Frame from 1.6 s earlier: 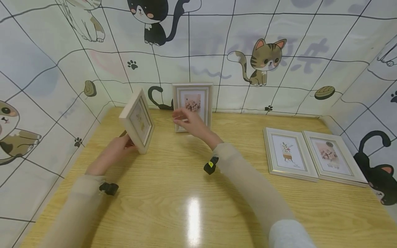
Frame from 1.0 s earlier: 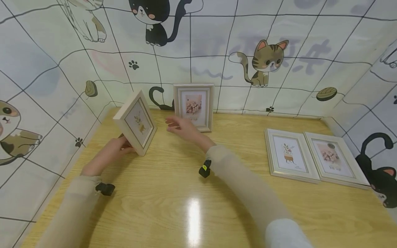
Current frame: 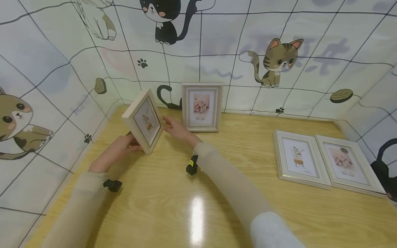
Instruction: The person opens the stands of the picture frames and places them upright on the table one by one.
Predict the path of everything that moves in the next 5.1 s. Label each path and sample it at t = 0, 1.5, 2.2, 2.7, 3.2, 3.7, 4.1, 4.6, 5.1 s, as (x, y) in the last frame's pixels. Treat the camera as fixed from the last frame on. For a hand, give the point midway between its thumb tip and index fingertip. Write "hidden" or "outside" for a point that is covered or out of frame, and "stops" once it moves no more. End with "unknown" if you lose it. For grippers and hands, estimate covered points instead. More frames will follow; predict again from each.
beige picture frame with potted plant print: (145, 122) (140, 121) (146, 107) (152, 105) (157, 106) stops
left hand: (146, 142) (135, 142) (137, 121) (142, 118) (143, 117) (148, 109) (171, 115) (186, 124) (189, 126)
right hand: (165, 121) (166, 120) (169, 115) (169, 116) (170, 121) (184, 117) (208, 111) (223, 115) (218, 120)

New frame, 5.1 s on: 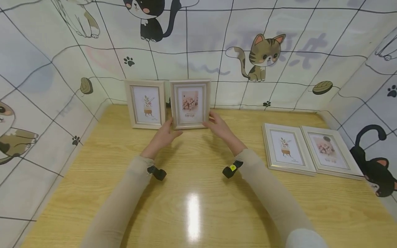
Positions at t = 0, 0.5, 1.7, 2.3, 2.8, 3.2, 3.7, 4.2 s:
left hand: (179, 123) (176, 123) (185, 123) (210, 131) (234, 141) (247, 150) (260, 157) (262, 161)
right hand: (207, 116) (204, 117) (211, 117) (250, 120) (287, 135) (307, 145) (313, 153) (312, 151)

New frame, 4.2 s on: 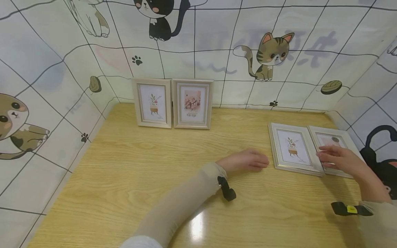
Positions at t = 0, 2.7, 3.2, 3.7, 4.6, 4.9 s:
white picture frame with potted plant print: (294, 148) (281, 143) (279, 140) (277, 133) (282, 123) (281, 122)
left hand: (270, 161) (261, 154) (258, 151) (256, 149) (253, 144) (251, 143)
right hand: (321, 152) (309, 161) unknown

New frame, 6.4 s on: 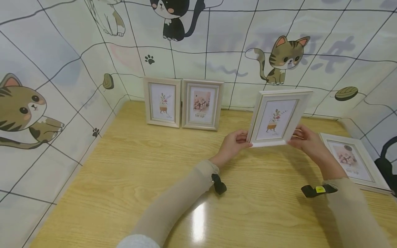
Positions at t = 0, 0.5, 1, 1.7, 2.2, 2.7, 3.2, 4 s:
white picture frame with potted plant print: (277, 119) (272, 118) (269, 119) (263, 119) (261, 118) stops
left hand: (254, 140) (253, 141) (252, 143) (248, 144) (247, 142) (246, 141) (246, 137) (252, 139)
right hand: (290, 135) (284, 130) (278, 129) (269, 124) (265, 120) (263, 120) (262, 119) (256, 120)

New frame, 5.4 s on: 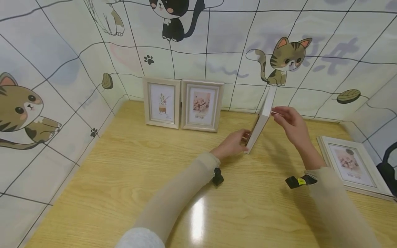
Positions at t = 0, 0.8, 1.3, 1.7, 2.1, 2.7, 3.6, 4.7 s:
left hand: (253, 140) (253, 141) (253, 142) (253, 141) (252, 141) (250, 140) (251, 134) (252, 130)
right hand: (278, 112) (273, 119) (268, 122) stops

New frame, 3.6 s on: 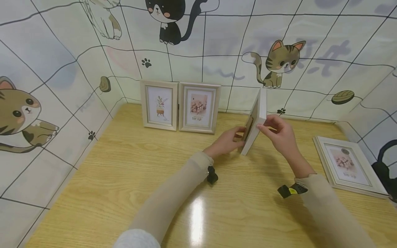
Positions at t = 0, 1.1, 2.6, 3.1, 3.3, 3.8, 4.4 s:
left hand: (248, 135) (249, 131) (243, 129) (241, 127) (241, 126) (241, 127) (241, 131)

